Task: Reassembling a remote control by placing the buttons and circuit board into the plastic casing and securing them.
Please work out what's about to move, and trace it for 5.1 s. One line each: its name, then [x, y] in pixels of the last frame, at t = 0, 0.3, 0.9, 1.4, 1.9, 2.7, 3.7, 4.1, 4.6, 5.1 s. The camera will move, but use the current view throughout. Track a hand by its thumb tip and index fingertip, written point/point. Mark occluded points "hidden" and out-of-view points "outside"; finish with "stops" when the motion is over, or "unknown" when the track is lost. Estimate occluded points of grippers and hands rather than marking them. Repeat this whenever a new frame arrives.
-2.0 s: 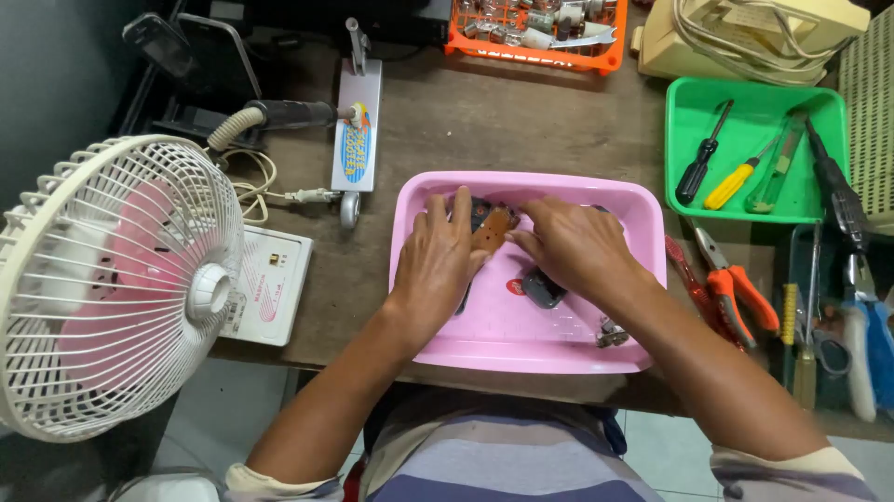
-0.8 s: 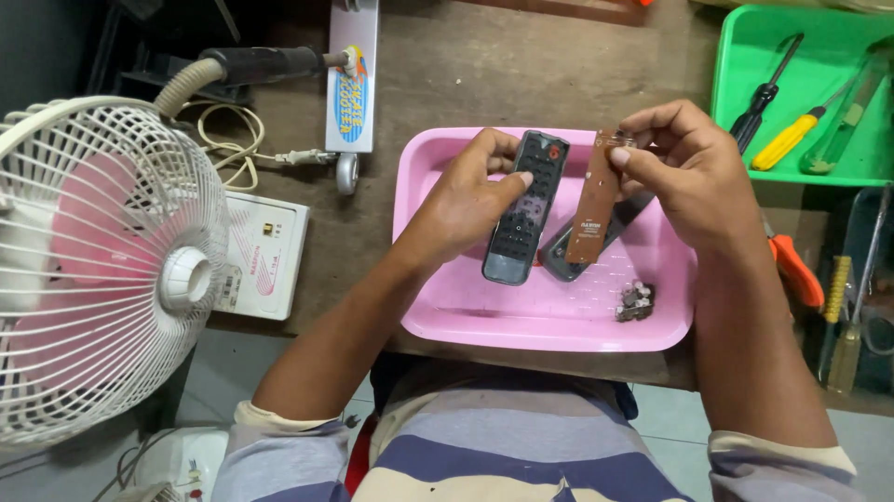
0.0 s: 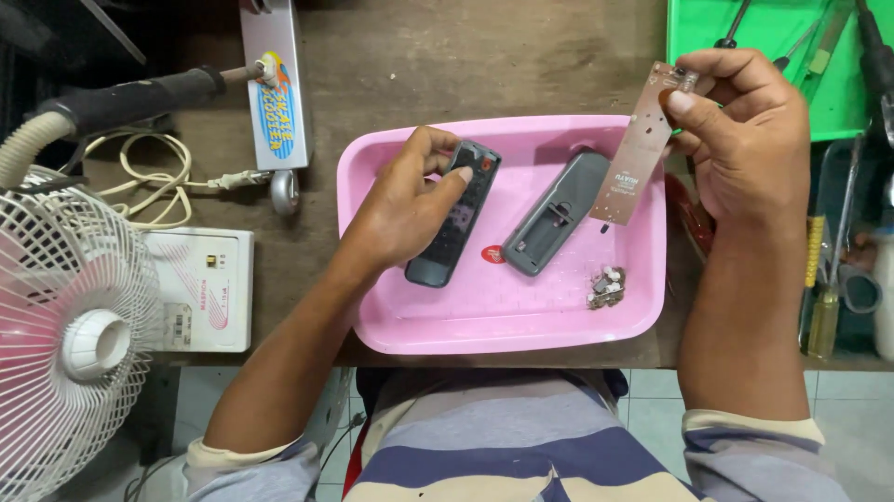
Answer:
black remote front casing with buttons: [454, 213] [460, 221] [433, 235] [453, 245] [479, 254] [468, 264] [465, 263] [458, 264] [428, 258] [408, 258]
brown and green circuit board: [643, 145] [635, 148] [627, 153] [619, 156] [566, 204] [539, 220] [571, 191] [580, 175] [566, 166] [550, 164]
left hand: [464, 171]/[465, 156] [457, 182]/[463, 170] [452, 184]/[460, 174] [461, 193]/[467, 176] [500, 188]/[509, 172] [498, 170]/[528, 173] [500, 172]/[526, 175] [493, 172]/[518, 175] [451, 180]/[472, 171] [424, 190]/[440, 151]
right hand: [671, 96]/[686, 67] [661, 100]/[676, 70] [655, 107]/[667, 74] [647, 110]/[649, 73] [593, 167]/[580, 126] [563, 184]/[552, 148] [608, 151]/[609, 119] [623, 135]/[615, 90] [618, 154]/[628, 103] [601, 166]/[621, 116]

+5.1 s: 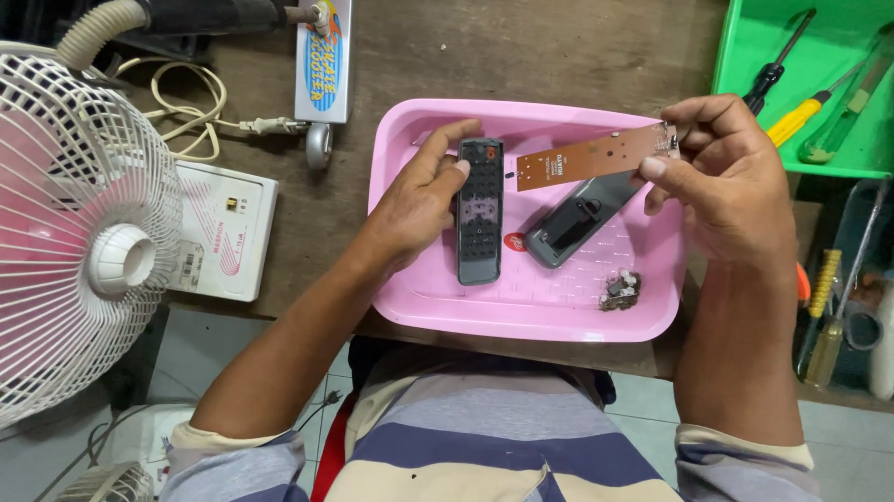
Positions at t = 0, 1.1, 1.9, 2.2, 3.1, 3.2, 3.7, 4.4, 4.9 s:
brown and green circuit board: [594, 158] [632, 195] [744, 234] [710, 260] [682, 263] [685, 263] [672, 266] [652, 268] [668, 245]
dark gray remote back casing: [584, 213] [584, 213] [610, 208] [576, 199] [573, 220] [565, 220] [571, 229] [573, 221] [576, 245]
left hand: [463, 164]/[484, 129] [448, 173]/[455, 141] [576, 247]/[585, 209] [536, 222]/[565, 178] [549, 261]/[543, 168] [543, 260]/[540, 158] [543, 262]/[557, 182] [536, 245]/[564, 207] [540, 247]/[575, 228]
right hand: [646, 165]/[673, 119] [663, 230]/[730, 204] [824, 248]/[875, 209] [790, 243]/[801, 193] [729, 242]/[739, 181] [734, 242]/[741, 180] [717, 237]/[719, 182] [693, 230]/[689, 182] [639, 264]/[683, 191]

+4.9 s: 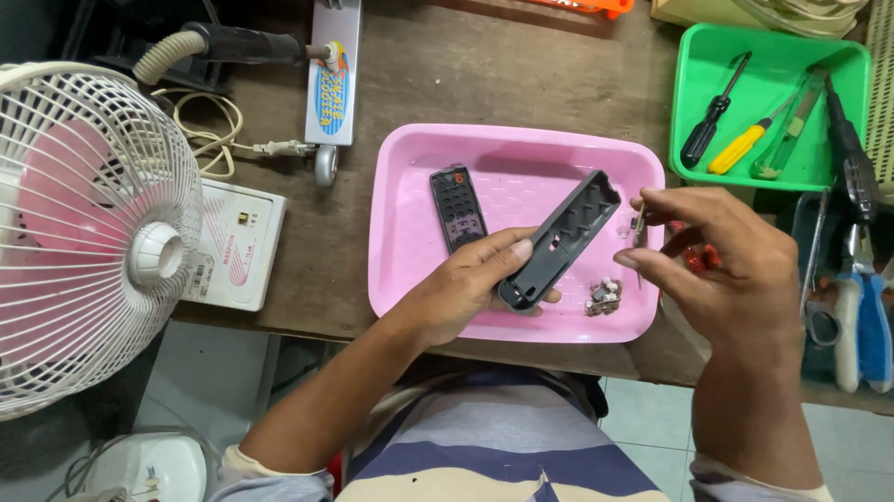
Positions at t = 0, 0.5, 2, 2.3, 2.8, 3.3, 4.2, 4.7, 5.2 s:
brown and green circuit board: [638, 240] [604, 237] [583, 246] [581, 242] [579, 249] [580, 252] [561, 296] [539, 262] [546, 254]
dark gray remote back casing: [559, 240] [550, 261] [564, 241] [561, 239] [556, 242] [552, 241] [522, 280] [522, 271] [531, 273]
left hand: [527, 247]/[558, 233] [527, 244]/[563, 247] [550, 274]/[569, 222] [549, 270]/[570, 223] [545, 261]/[573, 235] [565, 295]/[569, 242] [533, 295]/[556, 253] [518, 271]/[519, 227] [526, 281]/[522, 247]
right hand: [615, 259]/[647, 192] [581, 283]/[564, 244] [598, 182]/[623, 183] [594, 186]/[621, 182] [585, 189]/[621, 186] [602, 198]/[614, 195] [578, 310]/[548, 255] [553, 300]/[540, 237] [563, 268]/[549, 262]

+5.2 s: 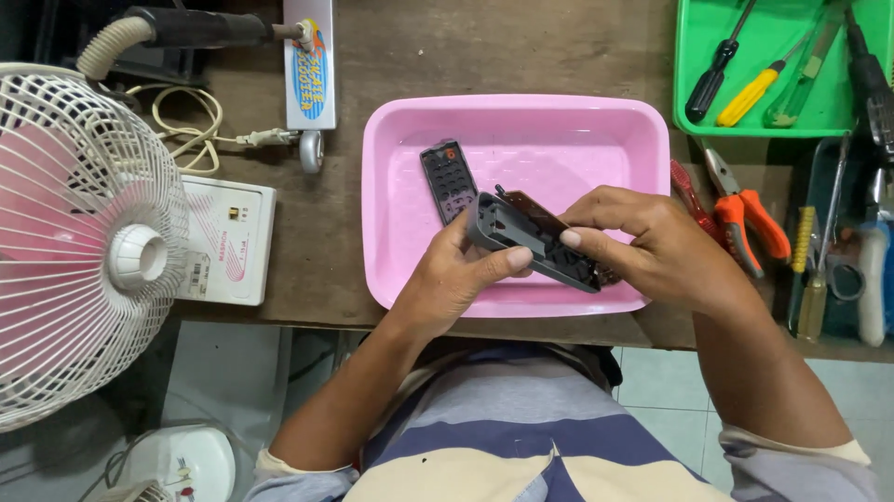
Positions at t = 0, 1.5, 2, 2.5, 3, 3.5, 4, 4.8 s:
brown and green circuit board: [548, 226] [632, 185] [642, 214] [629, 215] [609, 235] [593, 229] [552, 238] [515, 228]
dark gray remote back casing: [532, 247] [550, 258] [546, 261] [546, 263] [536, 258] [532, 254] [510, 255] [501, 246]
left hand: [528, 255]/[523, 221] [525, 274]/[527, 200] [507, 271]/[518, 201] [499, 266]/[515, 200] [497, 264]/[508, 197] [497, 263]/[503, 198] [524, 278]/[503, 210] [508, 255]/[492, 202]
right hand: [566, 239]/[552, 233] [662, 202]/[642, 191] [662, 207]/[653, 196] [650, 210]/[620, 182] [602, 274]/[589, 211] [605, 241]/[578, 214] [555, 259]/[545, 199] [523, 261]/[512, 216]

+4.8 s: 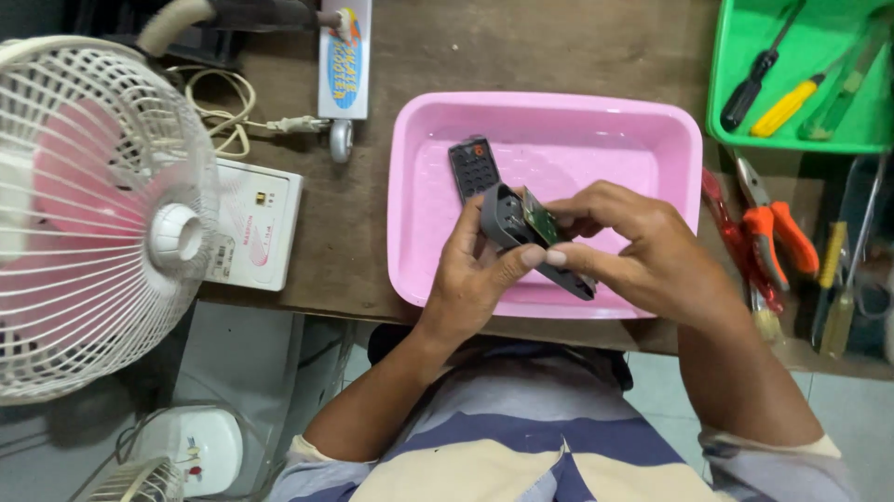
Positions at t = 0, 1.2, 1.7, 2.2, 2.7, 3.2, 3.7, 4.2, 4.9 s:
brown and green circuit board: [545, 224] [607, 184] [577, 166] [600, 166] stops
dark gray remote back casing: [528, 243] [526, 242] [493, 232] [520, 147] [508, 140] [508, 148] stops
red and clear tester screwdriver: [724, 223] [724, 223] [724, 223] [724, 223] [724, 223] [703, 213] [822, 81] [645, 15] [628, 8]
left hand: [536, 251]/[520, 198] [507, 228]/[515, 170] [486, 198]/[531, 188] [514, 70]/[530, 86] [510, 69]/[526, 102] [510, 92]/[531, 120] [519, 103]/[531, 119] stops
right hand: [549, 258]/[541, 213] [583, 203]/[599, 167] [571, 193]/[591, 163] [698, 165]/[695, 148] [726, 231]/[721, 222] [711, 238]/[717, 231] [733, 103]/[761, 31] [608, 43]/outside [598, 35]/outside

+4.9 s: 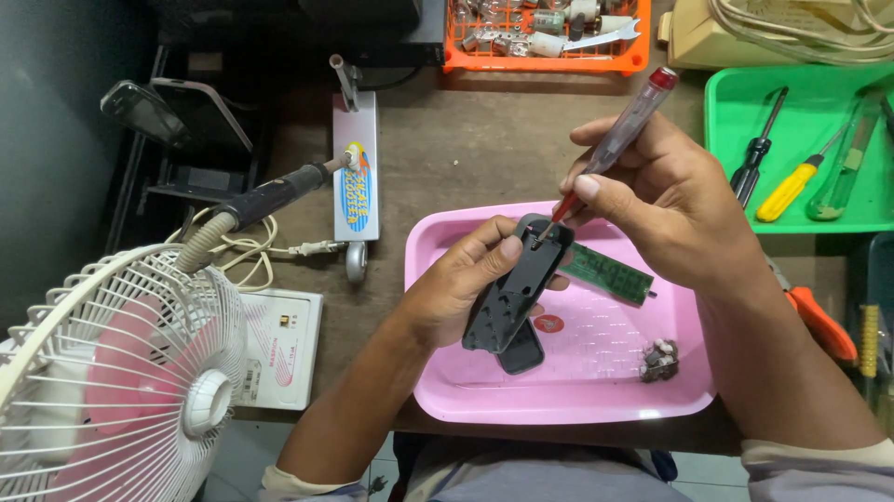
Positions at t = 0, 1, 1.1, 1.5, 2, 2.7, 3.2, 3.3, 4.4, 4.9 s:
dark gray remote back casing: [517, 284] [520, 288] [521, 289] [526, 289] [525, 289] [525, 287] [518, 285] [519, 284] [502, 273] [502, 273]
red and clear tester screwdriver: [612, 148] [585, 153] [586, 153] [642, 163] [615, 167] [609, 158] [597, 157] [600, 158] [645, 343] [647, 323]
left hand: [518, 242]/[533, 247] [519, 249]/[544, 254] [520, 252]/[547, 253] [524, 262]/[545, 261] [524, 261]/[545, 260] [523, 257]/[544, 259] [521, 254]/[542, 254] [519, 252]/[539, 251] [489, 224]/[527, 225] [482, 217]/[528, 219]
right hand: [584, 186]/[579, 140] [575, 180]/[558, 150] [576, 184]/[558, 150] [619, 213]/[603, 158] [599, 213]/[577, 165] [597, 201]/[578, 157] [587, 188]/[572, 156] [590, 192]/[575, 156] [658, 349]/[670, 356] [641, 343]/[643, 332]

